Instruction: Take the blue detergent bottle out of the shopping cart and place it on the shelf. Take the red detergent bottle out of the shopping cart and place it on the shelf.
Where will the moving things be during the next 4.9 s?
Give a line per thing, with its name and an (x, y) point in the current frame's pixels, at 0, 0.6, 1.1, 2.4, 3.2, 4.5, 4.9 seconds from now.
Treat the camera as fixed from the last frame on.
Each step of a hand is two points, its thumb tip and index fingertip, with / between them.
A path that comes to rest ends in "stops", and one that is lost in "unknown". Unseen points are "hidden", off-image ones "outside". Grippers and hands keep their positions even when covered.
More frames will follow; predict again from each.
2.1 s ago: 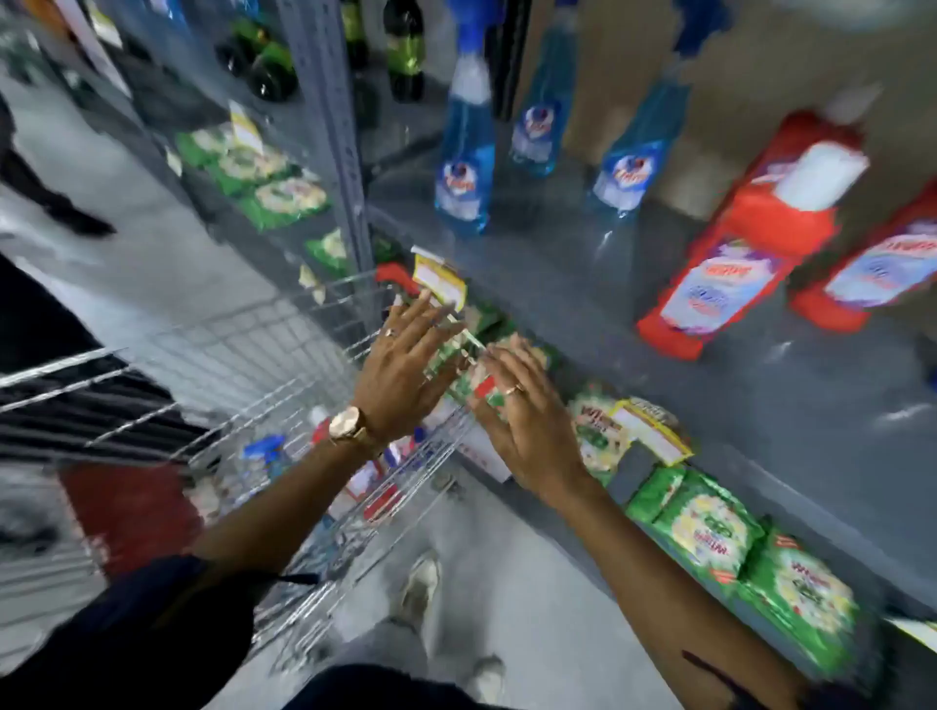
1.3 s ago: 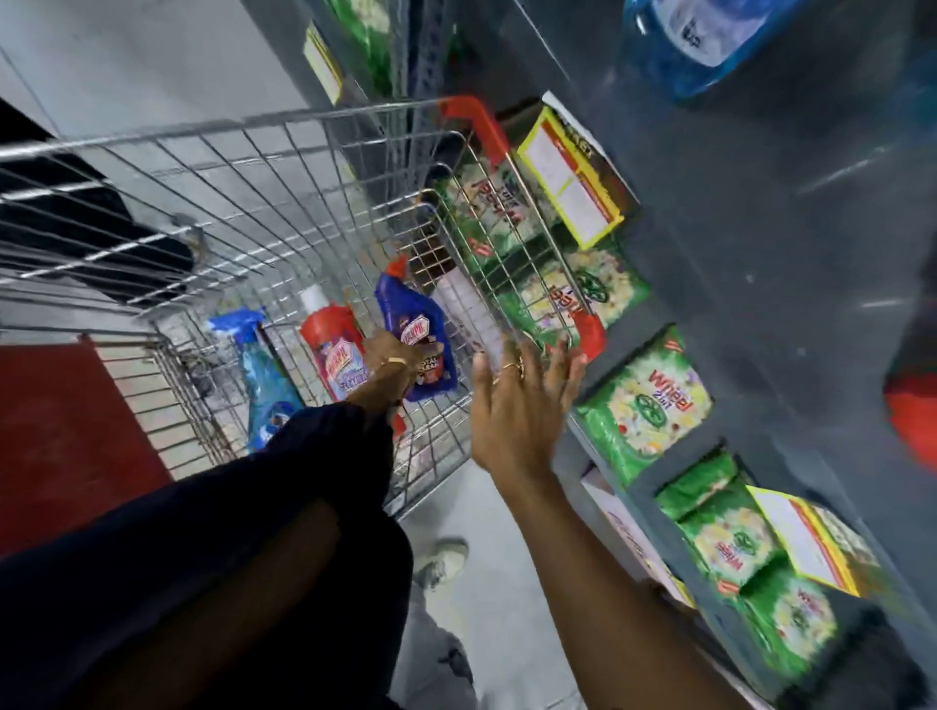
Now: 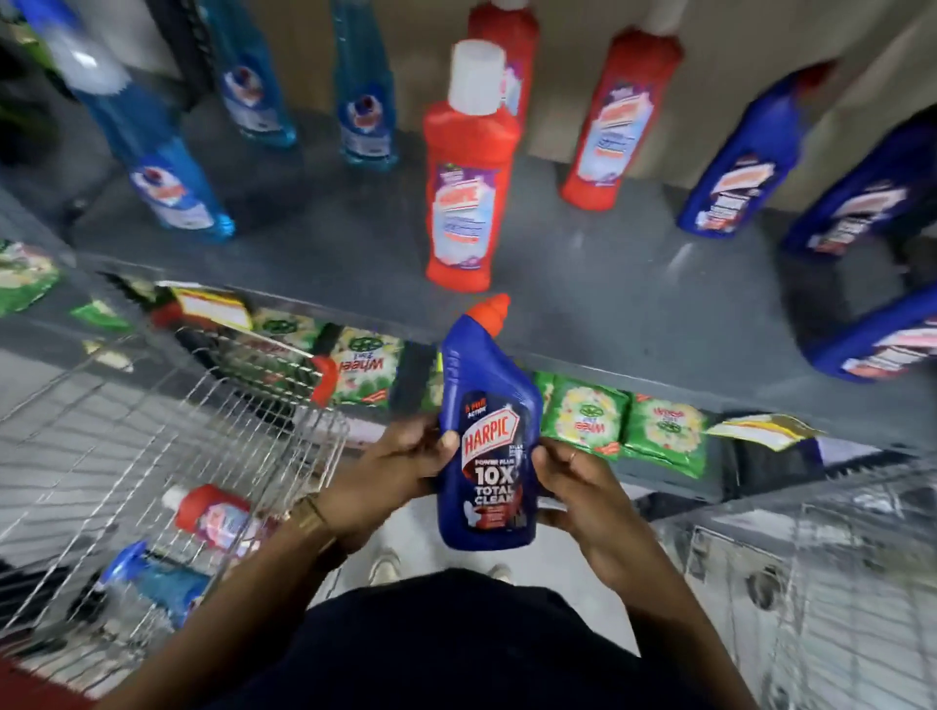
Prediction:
blue Harpic toilet cleaner bottle: (488, 439) (722, 292) (734, 284) hidden hidden (752, 295) (752, 295)
red Harpic bathroom cleaner bottle: (220, 520) hidden hidden (227, 522) (148, 473) (613, 255) (612, 241)
left hand: (460, 440)/(478, 422) (746, 297)/(718, 281) (746, 295)/(732, 272) (228, 524)/(239, 532) (126, 491)/(115, 497) (606, 287)/(613, 271) (601, 268)/(589, 250)
right hand: (532, 453)/(513, 446) (761, 325)/(761, 300) (778, 329)/(787, 301) (252, 458)/(256, 453) (203, 453)/(213, 451) (637, 298)/(625, 273) (644, 276)/(641, 250)

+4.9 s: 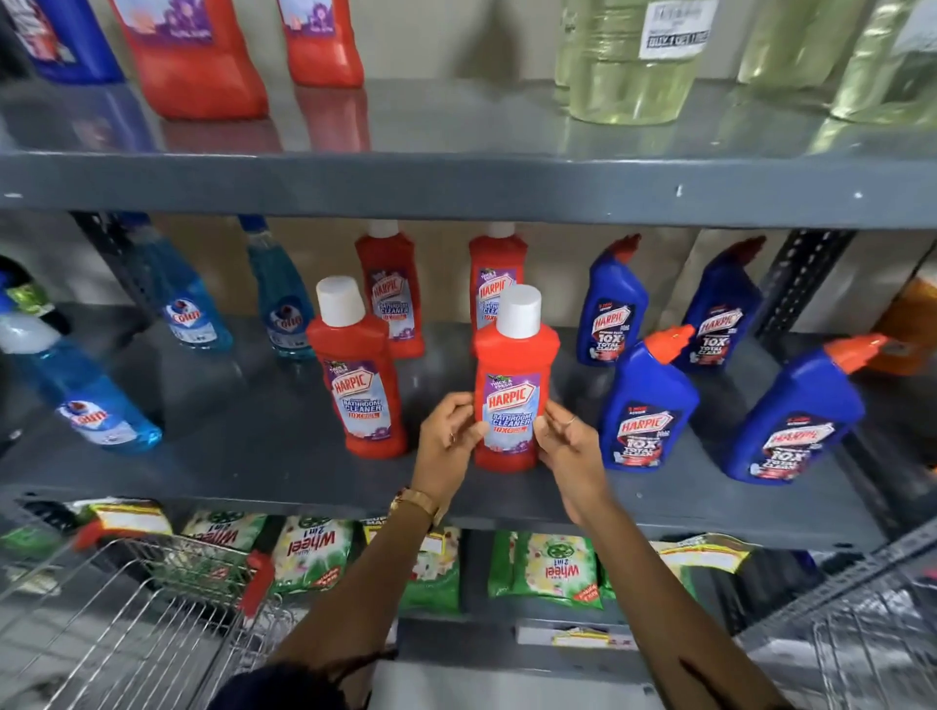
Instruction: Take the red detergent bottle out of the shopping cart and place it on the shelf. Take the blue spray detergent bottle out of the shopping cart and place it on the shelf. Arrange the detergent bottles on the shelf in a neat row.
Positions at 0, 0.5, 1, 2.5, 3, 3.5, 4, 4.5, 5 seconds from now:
red Harpic bathroom cleaner bottle: (511, 389) (488, 393) (488, 393) (488, 393) (488, 393) (488, 393) (488, 393) (516, 383) (507, 386)
blue Colin spray bottle: outside outside outside (60, 635) (224, 563) (206, 397) (227, 367) (231, 374) (225, 378)
left hand: (489, 422)/(481, 406) (416, 509)/(416, 479) outside outside/(66, 656) (203, 599)/(214, 568) (191, 436)/(194, 405) (209, 413)/(209, 384) (290, 442)/(196, 402) (292, 445)/(178, 405)
right hand: (531, 422)/(526, 398) (505, 484)/(504, 465) outside (133, 652)/(124, 630) (283, 577)/(266, 564) (242, 429)/(233, 394) (251, 415)/(273, 387) (444, 438)/(532, 423) (444, 440)/(522, 419)

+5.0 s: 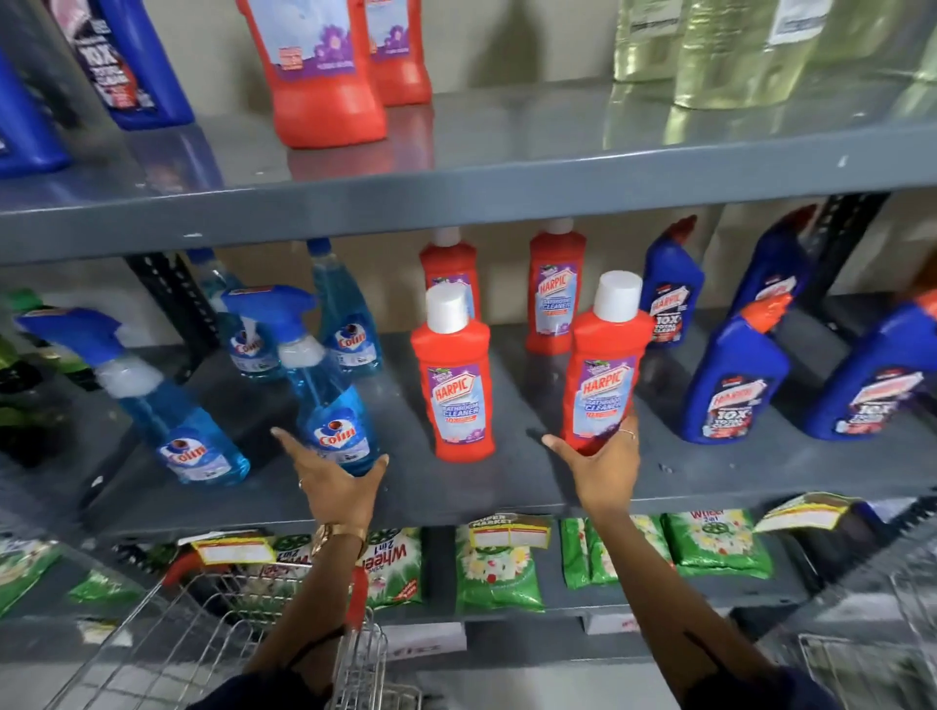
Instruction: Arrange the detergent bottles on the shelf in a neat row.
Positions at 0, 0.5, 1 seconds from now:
left hand: (390, 457)/(279, 429) (623, 524)/(577, 463) (599, 529)/(579, 498)
right hand: (544, 434)/(613, 406) (678, 413)/(790, 400) (681, 427)/(769, 389)

